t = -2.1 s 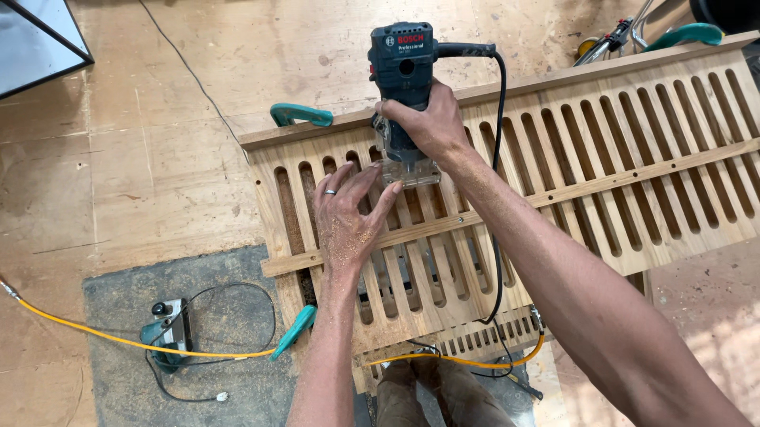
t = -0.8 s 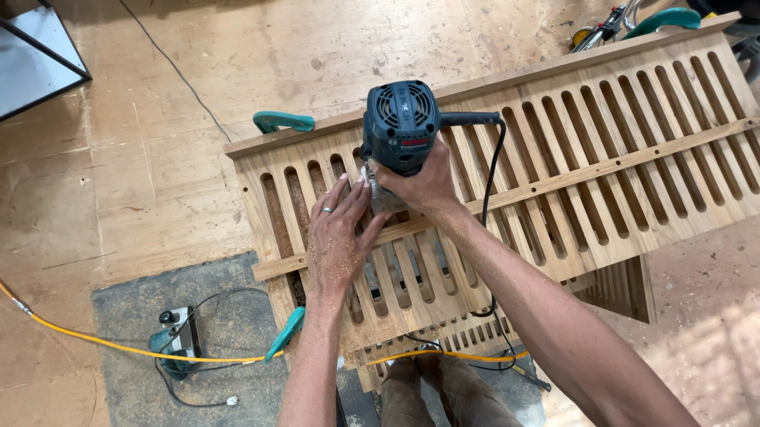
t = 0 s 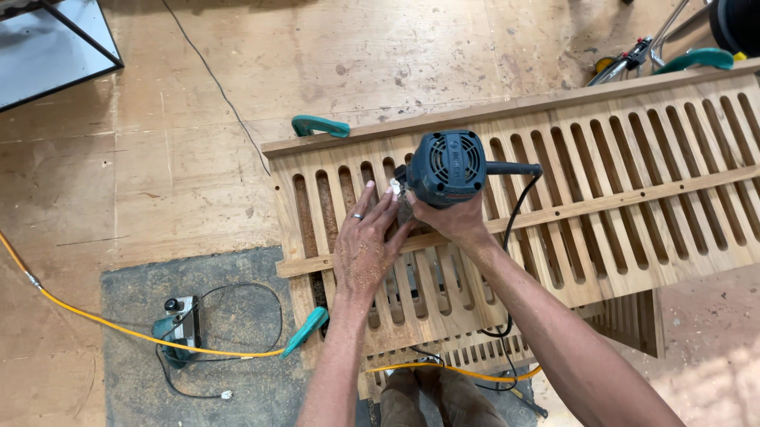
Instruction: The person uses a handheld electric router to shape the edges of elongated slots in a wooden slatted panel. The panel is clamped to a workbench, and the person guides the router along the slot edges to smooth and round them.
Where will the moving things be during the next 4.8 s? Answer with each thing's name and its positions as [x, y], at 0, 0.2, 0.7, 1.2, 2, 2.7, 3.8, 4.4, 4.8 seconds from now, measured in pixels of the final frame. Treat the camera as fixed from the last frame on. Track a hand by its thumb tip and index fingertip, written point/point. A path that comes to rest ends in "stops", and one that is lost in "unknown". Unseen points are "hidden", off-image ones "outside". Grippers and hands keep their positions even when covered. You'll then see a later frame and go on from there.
blue Bosch handheld router: [439, 178] [441, 180] [443, 173] [440, 161] [436, 145] [429, 142] [419, 141] [417, 144] [417, 150]
left hand: [416, 224]/[400, 202] [416, 223]/[398, 202] [413, 215]/[396, 193] [406, 207]/[391, 179] [404, 194]/[388, 168] [404, 190]/[387, 164] [407, 189]/[389, 166] [401, 187]/[392, 162] [398, 196]/[391, 173]
right hand: [405, 194]/[422, 161] [398, 197]/[432, 156] [394, 196]/[434, 157] [388, 179]/[438, 144] [387, 166]/[415, 147] [386, 165]/[415, 134] [392, 169]/[407, 142] [393, 173]/[415, 142] [389, 178]/[411, 147]

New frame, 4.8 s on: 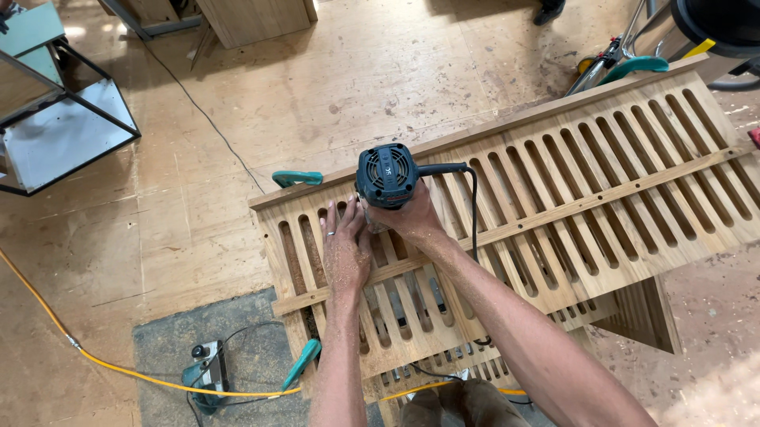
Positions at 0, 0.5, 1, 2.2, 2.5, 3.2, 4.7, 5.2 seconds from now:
blue Bosch handheld router: [385, 184] [391, 191] [394, 198] [399, 205] [400, 207] [404, 216] [408, 186] [406, 170]
left hand: [374, 227]/[366, 206] [378, 235]/[368, 214] [380, 242]/[371, 221] [380, 247]/[374, 230] [381, 248]/[376, 231] [367, 254]/[361, 221] [377, 254]/[375, 231] [369, 255]/[370, 226]
right hand: [362, 212]/[380, 181] [366, 217]/[388, 180] [367, 224]/[388, 187] [375, 235]/[395, 199] [377, 237]/[397, 202] [377, 240]/[397, 205] [372, 200]/[407, 171] [379, 189]/[395, 163]

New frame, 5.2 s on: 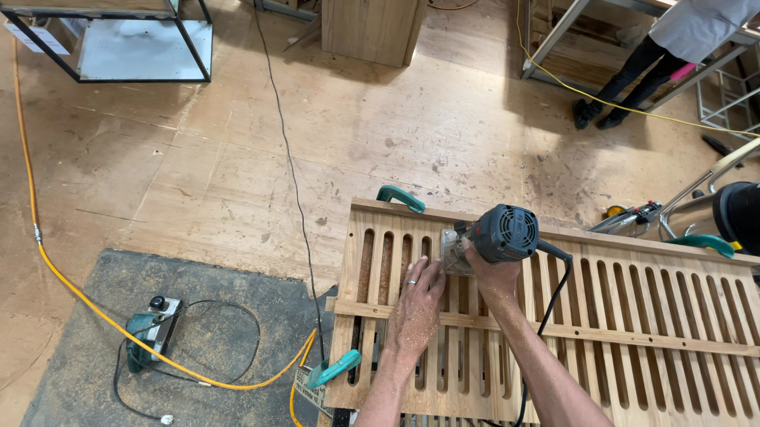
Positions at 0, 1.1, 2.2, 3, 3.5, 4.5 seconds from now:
blue Bosch handheld router: [496, 237] [487, 229] [486, 252] [484, 269] [479, 274] [482, 239]
left hand: [429, 295]/[444, 271] [427, 289]/[438, 271] [434, 294]/[450, 283] [428, 297]/[444, 300] [426, 296]/[440, 306] [446, 279]/[432, 245]
right hand: [466, 242]/[487, 227] [458, 237]/[470, 222] [450, 261]/[479, 241] [450, 279]/[472, 260] [448, 286]/[472, 271] [448, 245]/[479, 225]

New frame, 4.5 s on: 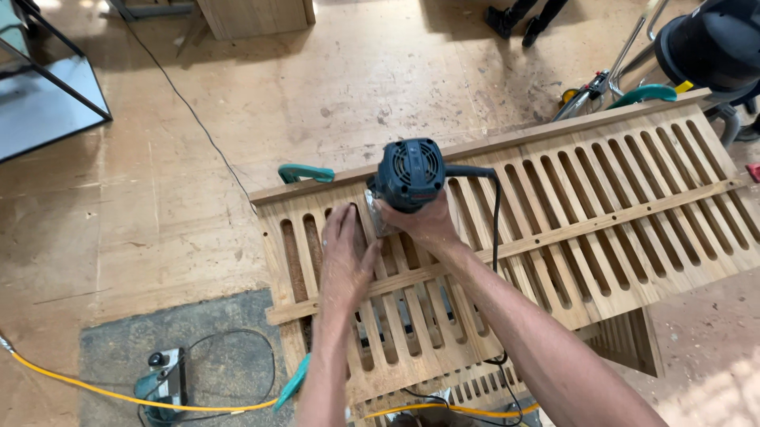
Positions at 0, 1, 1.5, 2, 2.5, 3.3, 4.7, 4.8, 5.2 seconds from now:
blue Bosch handheld router: [406, 181] [409, 172] [421, 201] [422, 193] [411, 164] [404, 146] [423, 149] [425, 150] [429, 162]
left hand: [378, 241]/[356, 210] [391, 226]/[371, 182] [399, 254]/[381, 206] [399, 252]/[382, 202] [397, 242]/[379, 198] [405, 224]/[377, 200] [421, 237]/[397, 208] [421, 238]/[397, 207] [422, 245]/[397, 204]
right hand: [370, 203]/[400, 168] [373, 199]/[401, 165] [382, 223]/[404, 191] [379, 216]/[409, 182] [381, 197]/[406, 162] [387, 159]/[397, 149] [402, 170]/[420, 149] [401, 175]/[422, 154] [405, 191]/[427, 167]

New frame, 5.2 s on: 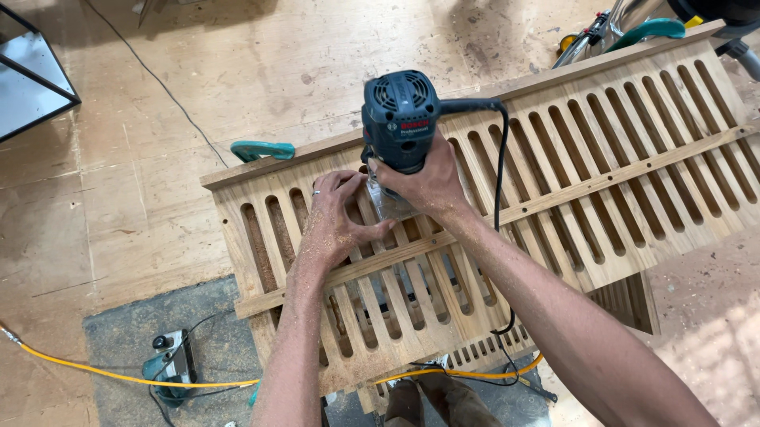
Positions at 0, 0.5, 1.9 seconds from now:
blue Bosch handheld router: [399, 130] [412, 159] [419, 169]
right hand: [371, 168]/[396, 138] [378, 187]/[403, 150] [381, 191]/[406, 164]

